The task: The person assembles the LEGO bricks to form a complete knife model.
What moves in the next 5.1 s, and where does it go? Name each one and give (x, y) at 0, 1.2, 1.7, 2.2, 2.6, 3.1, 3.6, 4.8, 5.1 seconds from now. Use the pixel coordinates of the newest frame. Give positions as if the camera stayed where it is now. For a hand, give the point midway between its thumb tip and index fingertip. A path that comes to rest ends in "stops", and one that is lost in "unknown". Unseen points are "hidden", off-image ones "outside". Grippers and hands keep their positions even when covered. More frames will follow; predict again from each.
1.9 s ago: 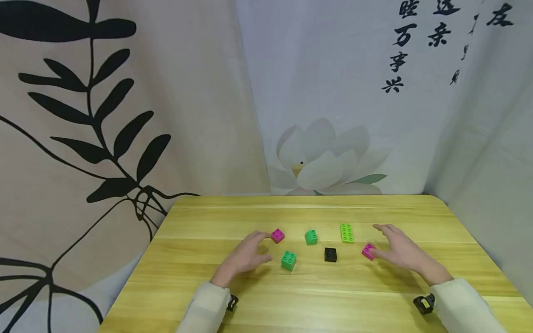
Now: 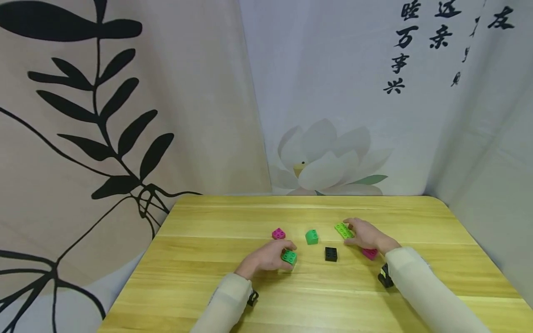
green square brick: (289, 258) (295, 263) (302, 268) (304, 269) (307, 269) (311, 272) (314, 275) stops
long lime green brick: (344, 231) (348, 233) (343, 237) (335, 244) (332, 250) (329, 258) (324, 264) (314, 267) (314, 267)
left hand: (290, 258) (295, 267) (302, 273) (303, 273) stops
right hand: (338, 231) (344, 235) (340, 238) (332, 246) (329, 252) (326, 260) (320, 266) (311, 268) (311, 267)

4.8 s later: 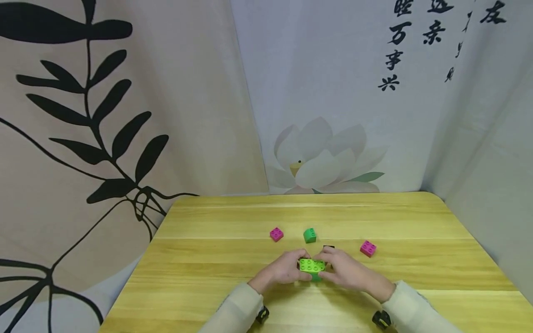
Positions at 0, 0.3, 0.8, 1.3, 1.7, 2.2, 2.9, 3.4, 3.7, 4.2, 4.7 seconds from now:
right hand: (310, 267) (309, 266) (311, 268) (312, 269) (312, 269) (313, 270) (312, 270) (314, 270) (327, 265) (352, 247) (357, 247)

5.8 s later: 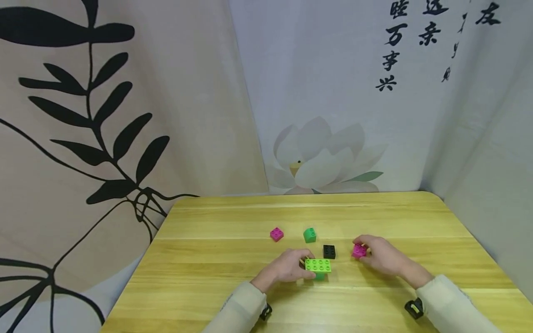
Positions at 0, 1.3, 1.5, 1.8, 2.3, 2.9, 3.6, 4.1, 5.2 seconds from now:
magenta square brick: (360, 251) (326, 261) (324, 262) (321, 263) (319, 262) stops
right hand: (350, 250) (317, 262) (316, 262) (314, 265) (312, 265) (312, 266) (313, 266) (315, 261) (327, 249)

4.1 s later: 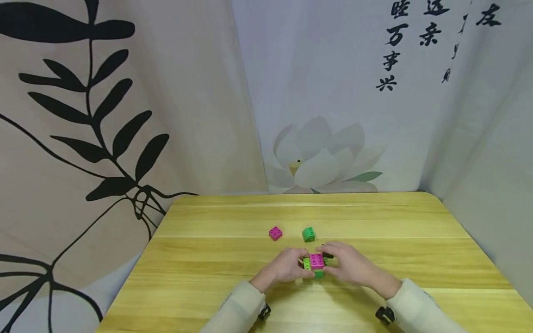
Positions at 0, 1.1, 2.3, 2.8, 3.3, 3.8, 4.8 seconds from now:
black square brick: (327, 253) (327, 253) (329, 250) (332, 245) (330, 242) (322, 251) (317, 254)
right hand: (314, 260) (326, 248) (323, 251) (327, 246) (325, 243) (317, 251) (310, 257)

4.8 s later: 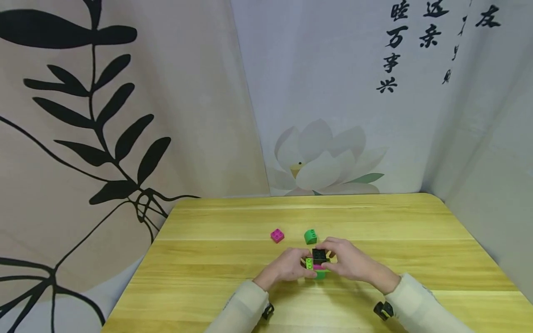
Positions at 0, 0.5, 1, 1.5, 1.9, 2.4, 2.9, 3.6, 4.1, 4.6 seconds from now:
left hand: (311, 268) (311, 270) (311, 269) (311, 269) (312, 269) (308, 270) (284, 239) (274, 236) (275, 240) (280, 245)

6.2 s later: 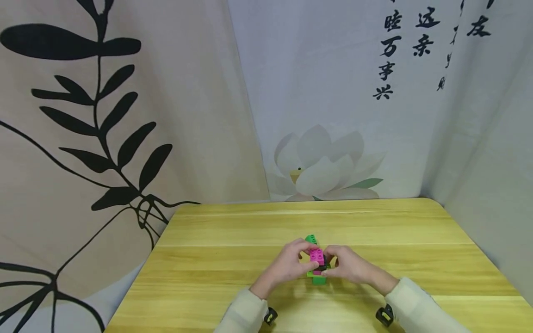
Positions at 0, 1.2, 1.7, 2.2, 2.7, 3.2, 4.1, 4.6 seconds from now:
left hand: (314, 256) (318, 258) (319, 259) (317, 260) (318, 259) (315, 259) (313, 267) (313, 267)
right hand: (315, 269) (316, 270) (316, 270) (316, 271) (316, 271) (321, 264) (312, 238) (306, 240)

